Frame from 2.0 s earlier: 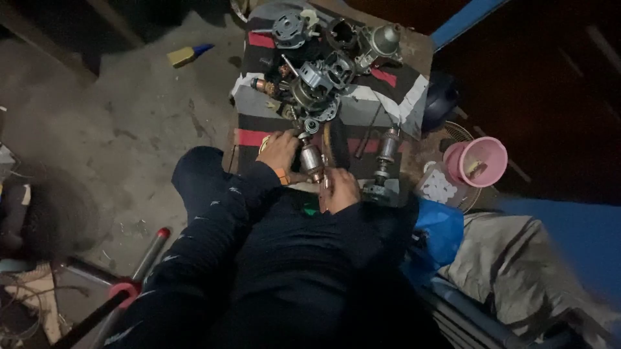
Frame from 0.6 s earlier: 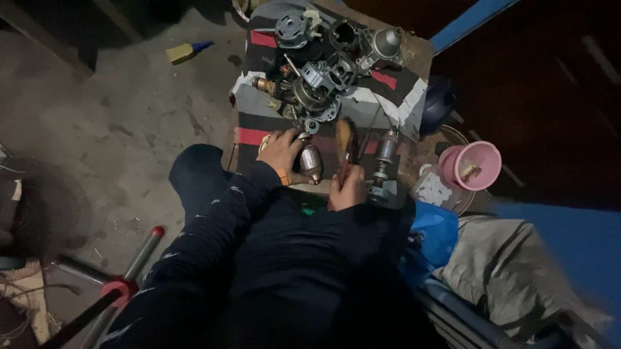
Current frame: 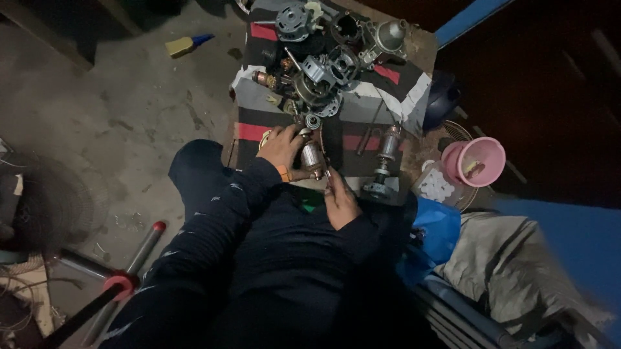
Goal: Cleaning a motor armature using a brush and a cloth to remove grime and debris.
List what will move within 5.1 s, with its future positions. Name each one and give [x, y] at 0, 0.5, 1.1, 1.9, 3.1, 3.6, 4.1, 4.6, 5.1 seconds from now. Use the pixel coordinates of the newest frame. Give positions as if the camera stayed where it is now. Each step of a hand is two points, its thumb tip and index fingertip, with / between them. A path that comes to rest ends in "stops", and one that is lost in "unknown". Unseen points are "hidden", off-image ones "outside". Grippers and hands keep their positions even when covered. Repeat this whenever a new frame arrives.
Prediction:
red utility knife: [331, 188] [327, 187] [327, 188] [325, 185] [324, 183] [326, 182] [320, 174] [318, 171] [322, 177]
right hand: [328, 192]/[329, 170] [323, 182]/[327, 183] [325, 190]/[328, 193] [324, 192]/[328, 195] [322, 189]/[328, 185] [326, 188]/[328, 189] [319, 181]/[324, 179] [317, 178]/[322, 176] [322, 182]/[326, 175]

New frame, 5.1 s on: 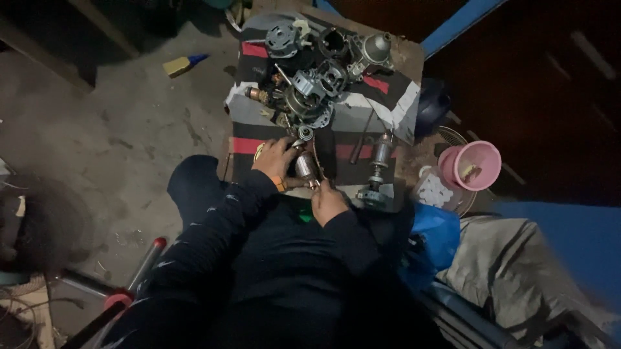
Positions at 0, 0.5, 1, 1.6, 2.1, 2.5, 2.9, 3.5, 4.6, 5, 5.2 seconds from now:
left hand: [305, 188]/[296, 153] [303, 181]/[294, 152] [306, 188]/[295, 153] [306, 189]/[297, 154] [303, 174]/[295, 152] [302, 180]/[294, 152] [306, 188]/[295, 153] [304, 187]/[296, 152] stops
right hand: [318, 192]/[322, 186] [313, 186]/[318, 185] [316, 187]/[320, 186] [315, 190]/[322, 185] [315, 193]/[322, 185] [315, 199]/[320, 195] [317, 197]/[322, 197] [317, 198]/[321, 196] [317, 193]/[320, 194] [319, 201]/[324, 202] [313, 190]/[317, 189]

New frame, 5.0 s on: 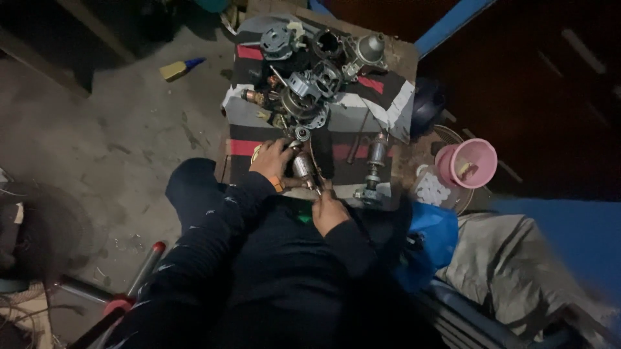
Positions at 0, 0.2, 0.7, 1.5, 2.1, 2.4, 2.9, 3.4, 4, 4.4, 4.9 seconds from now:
red utility knife: [319, 193] [314, 186] [315, 188] [313, 181] [313, 180] [315, 187] [312, 182] [315, 190] [315, 188] [312, 181] [318, 190]
right hand: [318, 202]/[323, 202] [312, 191]/[316, 190] [314, 194]/[321, 188] [314, 186]/[317, 185] [313, 187]/[318, 184] [313, 193]/[320, 188] [311, 188]/[316, 189] [314, 194]/[319, 194] [313, 193]/[320, 190] [310, 187]/[318, 185] [316, 198]/[323, 194]

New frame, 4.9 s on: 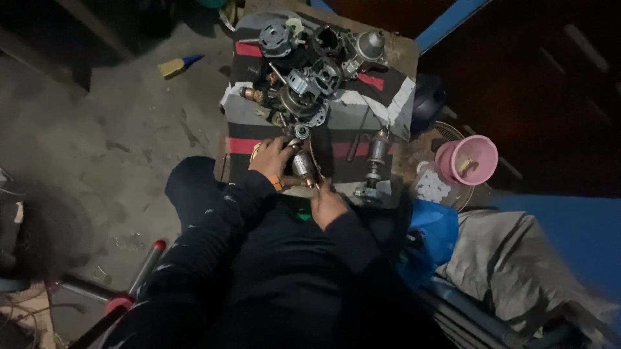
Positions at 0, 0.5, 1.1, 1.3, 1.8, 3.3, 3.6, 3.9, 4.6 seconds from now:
wooden-handled brush: [319, 157] [319, 157] [319, 157] [319, 157] [319, 157] [319, 157] [322, 160] [321, 171] [329, 174]
red utility knife: [317, 189] [317, 189] [316, 187] [312, 179] [325, 196] [343, 173] [348, 175] stops
right hand: [316, 197]/[322, 192] [315, 196]/[320, 194] [314, 193]/[320, 188] [309, 186]/[315, 184] [324, 192]/[329, 192] [329, 194]/[334, 191] [331, 194]/[339, 186] [336, 206]/[337, 198] [341, 203]/[344, 201]

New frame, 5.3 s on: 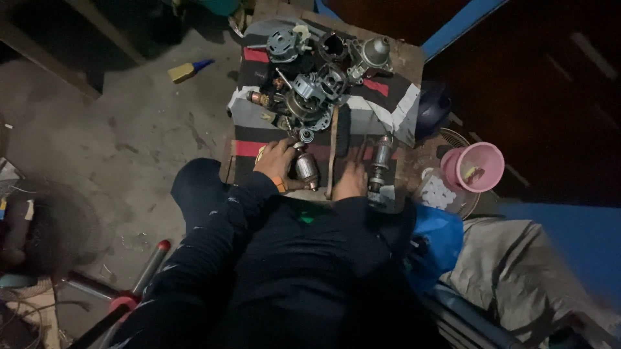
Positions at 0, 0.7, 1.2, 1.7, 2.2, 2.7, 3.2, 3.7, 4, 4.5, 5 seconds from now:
red utility knife: [351, 178] [351, 178] [351, 178] [351, 178] [348, 171] [340, 195] [327, 201] [320, 204] [318, 205] [316, 202] [321, 208]
right hand: [345, 183]/[351, 165] [312, 189]/[319, 172] [311, 192]/[319, 182] [311, 194]/[321, 177] [355, 187]/[359, 181] [359, 187]/[345, 187] [326, 194]/[322, 199] [324, 191]/[318, 205] [323, 194]/[319, 207] [321, 192]/[319, 205] [323, 194]/[321, 212]

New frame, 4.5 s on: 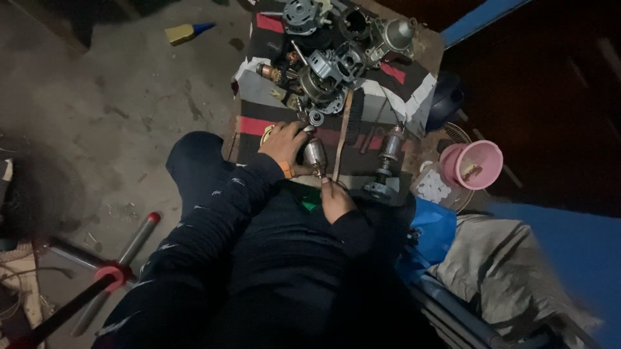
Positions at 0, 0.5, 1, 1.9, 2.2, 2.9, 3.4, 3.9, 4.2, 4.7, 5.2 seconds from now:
red utility knife: [325, 190] [328, 196] [325, 187] [335, 203] [341, 209] [336, 203] [325, 186] [326, 186] [328, 190] [328, 188] [320, 181]
right hand: [326, 179]/[321, 191] [326, 180]/[321, 198] [323, 179]/[320, 189] [327, 179]/[325, 197] [332, 176]/[331, 198] [332, 178]/[324, 198] [325, 175]/[319, 184] [327, 171]/[321, 190] [327, 174]/[321, 196] [328, 170]/[323, 185] [320, 170]/[323, 184]

